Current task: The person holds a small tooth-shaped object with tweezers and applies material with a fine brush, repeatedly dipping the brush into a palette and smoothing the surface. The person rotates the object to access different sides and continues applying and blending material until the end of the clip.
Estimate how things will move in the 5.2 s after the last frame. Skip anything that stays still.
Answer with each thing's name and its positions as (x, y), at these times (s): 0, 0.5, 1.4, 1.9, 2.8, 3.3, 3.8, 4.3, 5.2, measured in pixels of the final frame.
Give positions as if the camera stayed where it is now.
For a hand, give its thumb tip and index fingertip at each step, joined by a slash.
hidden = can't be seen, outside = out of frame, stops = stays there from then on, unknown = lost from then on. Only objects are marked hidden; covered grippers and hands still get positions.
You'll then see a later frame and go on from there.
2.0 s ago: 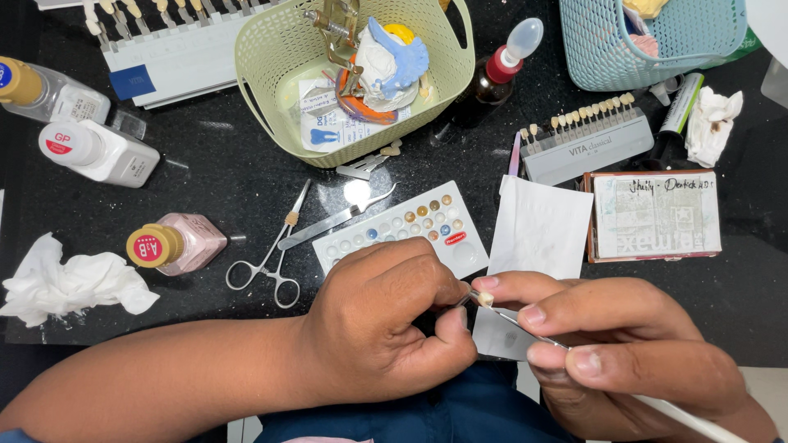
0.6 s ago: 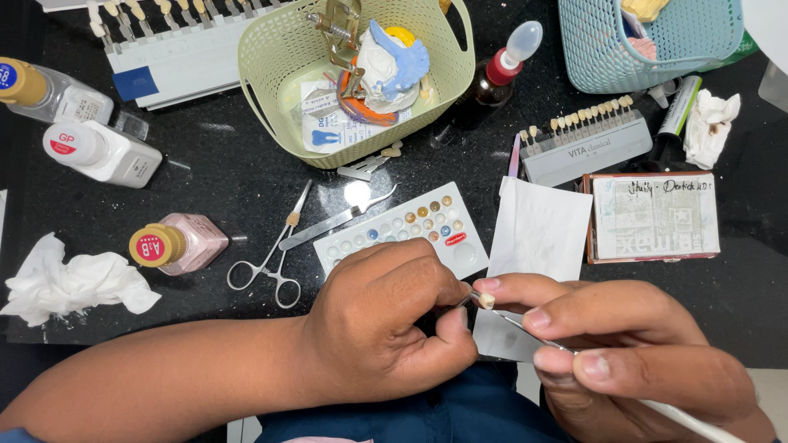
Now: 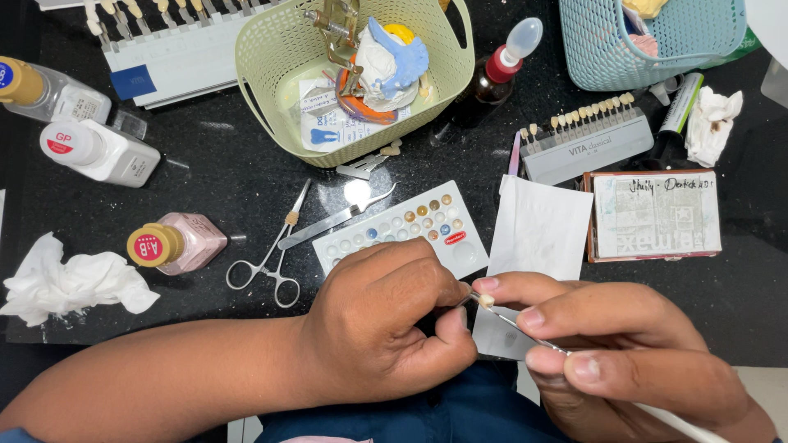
small ivory tooth crown: (486, 300) (487, 300) (489, 381) outside outside outside outside outside outside
bent-tip steel tweezers with ridged grip: (467, 298) (467, 299) outside outside outside outside outside outside outside
fine white-handled brush: (628, 399) (630, 401) hidden outside outside outside outside outside outside
left hand: (456, 313)/(452, 306) (455, 312)/(452, 306) outside/(476, 435) outside outside outside outside outside outside
right hand: (536, 363)/(567, 338) (540, 380)/(570, 348) unknown

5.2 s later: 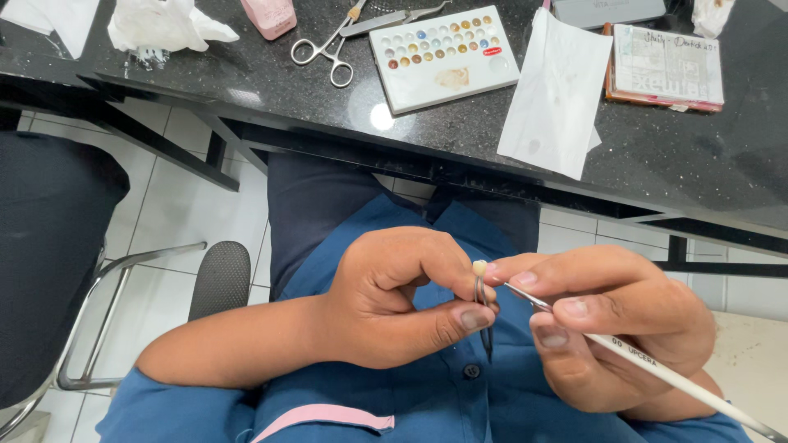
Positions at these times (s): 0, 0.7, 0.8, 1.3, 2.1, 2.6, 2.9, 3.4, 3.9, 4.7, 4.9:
small ivory tooth crown: (479, 267) (485, 277) (485, 275) (485, 280) (487, 282) (489, 276) (488, 277) (490, 276) (488, 276) (492, 271) (494, 266)
bent-tip steel tweezers with ridged grip: (484, 308) (481, 324) (481, 322) (479, 325) (481, 314) (483, 300) (482, 299) (485, 297) (483, 295) (485, 291) (488, 284)
fine white-handled brush: (643, 363) (645, 375) (641, 376) (642, 376) (640, 371) (624, 372) (621, 368) (628, 368) (624, 363) (625, 363) (626, 349)
left hand: (478, 322)/(463, 313) (478, 325)/(467, 313) (480, 323)/(473, 310) (477, 326)/(468, 312) (478, 328)/(469, 314) (481, 321)/(471, 304) (478, 322)/(471, 305) (481, 318)/(468, 306) (479, 313)/(469, 299) (482, 309)/(474, 292) (486, 302)/(478, 285)
right hand: (546, 318)/(565, 299) (545, 320)/(562, 304) (542, 324)/(557, 313) (542, 322)/(564, 309) (543, 323)/(565, 306) (536, 325)/(548, 311) (533, 319)/(549, 303) (539, 320)/(558, 303) (539, 313)/(563, 300) (539, 316)/(562, 304) (547, 303)/(566, 289)

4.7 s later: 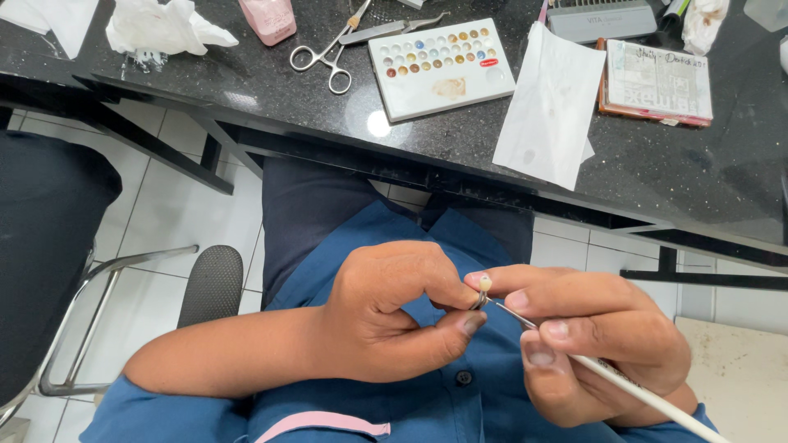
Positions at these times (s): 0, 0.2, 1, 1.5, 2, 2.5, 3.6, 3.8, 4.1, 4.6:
small ivory tooth crown: (485, 284) (487, 279) (491, 277) (491, 275) (491, 272) (492, 270) outside outside outside outside
bent-tip steel tweezers with ridged grip: (478, 304) (481, 297) (484, 294) (483, 292) (483, 290) (484, 289) outside outside outside outside
fine white-handled brush: (618, 380) (619, 366) (624, 364) (617, 363) (620, 359) (618, 359) outside outside outside outside
left hand: (475, 323)/(466, 306) (478, 315)/(471, 299) (477, 307)/(474, 295) (477, 306)/(473, 291) (475, 303)/(472, 291) (478, 301)/(475, 292) outside outside outside outside
right hand: (532, 330)/(555, 319) (540, 318)/(559, 304) (542, 315)/(563, 302) (544, 314)/(562, 299) (546, 306)/(566, 292) (541, 308)/(559, 297) outside outside outside outside

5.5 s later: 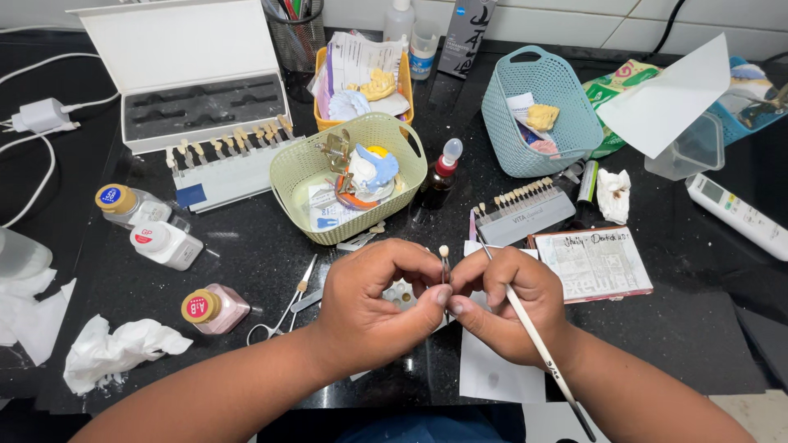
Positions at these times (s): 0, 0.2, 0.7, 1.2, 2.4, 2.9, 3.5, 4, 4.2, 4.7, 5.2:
small ivory tooth crown: (443, 251) (446, 263) (459, 268) (460, 266) (496, 265) (500, 281) (420, 273) (293, 205) (283, 197) (295, 201) (303, 202)
bent-tip steel tweezers with ridged grip: (446, 289) (446, 294) (448, 281) (451, 283) (469, 301) (466, 343) (434, 347) (339, 304) (330, 291) (332, 295) (336, 296)
fine white-handled brush: (537, 342) (535, 344) (537, 339) (526, 330) (555, 320) (557, 319) (572, 275) (486, 337) (461, 344) (456, 349) (450, 355)
left hand: (443, 295)/(434, 275) (445, 304)/(436, 282) (433, 300)/(436, 274) (436, 306)/(440, 278) (450, 316)/(449, 305) (454, 332)/(471, 313) (425, 334)/(437, 308) (318, 295)/(333, 259) (306, 283)/(322, 251) (316, 292)/(330, 263) (317, 293)/(334, 265)
right hand: (457, 305)/(495, 299) (456, 312)/(494, 304) (475, 318)/(499, 296) (467, 310)/(473, 281) (486, 293)/(481, 286) (492, 311)/(488, 303) (514, 242)/(527, 231) (432, 321)/(436, 308) (417, 335)/(422, 322) (410, 338)/(412, 327) (412, 344)/(408, 334)

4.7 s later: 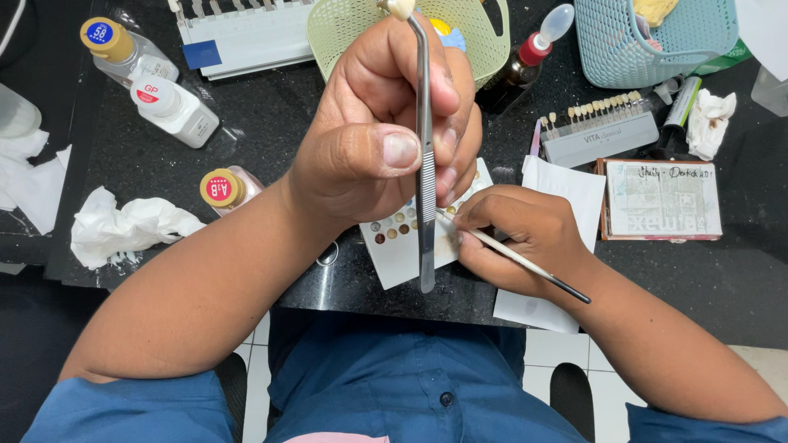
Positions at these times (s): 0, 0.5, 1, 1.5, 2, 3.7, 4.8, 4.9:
small ivory tooth crown: (399, 7) (407, 14) (425, 82) (434, 108) (436, 107) (448, 112) (453, 117) (455, 118)
bent-tip steel tweezers with ridged grip: (426, 158) (428, 161) (441, 203) (454, 213) (456, 211) (467, 212) stops
fine white-handled brush: (513, 256) (506, 262) (746, 324) (598, 323) (590, 318) (590, 320) (605, 323) (605, 320)
left hand: (407, 150)/(426, 115) (406, 153)/(429, 120) (427, 189)/(444, 154) (438, 210)/(455, 174) (440, 205)/(455, 172) (453, 206)/(464, 174) (456, 208)/(468, 178) (458, 208)/(470, 179)
right hand: (461, 239)/(466, 228) (463, 246)/(462, 235) (715, 285)/(746, 282) (582, 288)/(595, 288) (577, 284)/(585, 283) (575, 289)/(582, 281) (589, 287)/(595, 282) (589, 283)/(596, 280)

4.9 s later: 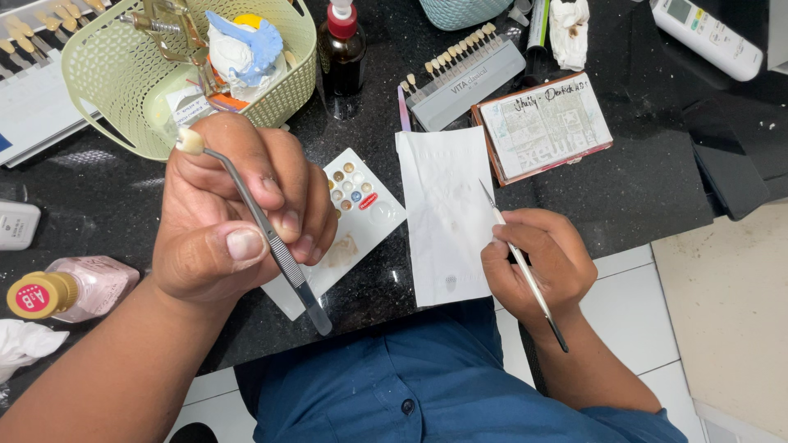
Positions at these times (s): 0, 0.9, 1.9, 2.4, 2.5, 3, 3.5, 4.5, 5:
small ivory tooth crown: (190, 141) (203, 141) (320, 132) (345, 147) (347, 151) (362, 169) (364, 172) (368, 176) (370, 178)
bent-tip steel tweezers with ridged grip: (272, 237) (282, 240) (355, 260) (358, 251) (362, 255) (363, 266) (362, 269) stops
fine white-handled brush: (523, 266) (530, 264) (575, 116) (511, 137) (518, 145) (526, 164) (527, 177) stops
left hand: (245, 240)/(257, 200) (256, 240)/(267, 198) (334, 226)/(348, 194) (343, 217)/(355, 195) (348, 222)/(355, 201) (355, 234)/(359, 212) (356, 237)/(358, 220) (357, 240)/(360, 224) (358, 244)/(363, 222)
right hand: (500, 233)/(502, 229) (502, 228)/(511, 227) (509, 133)/(526, 89) (438, 153)/(450, 126) (439, 163)/(451, 132) (444, 179)/(460, 138) (445, 193)/(454, 150) (446, 185)/(453, 149) (449, 188)/(457, 153)

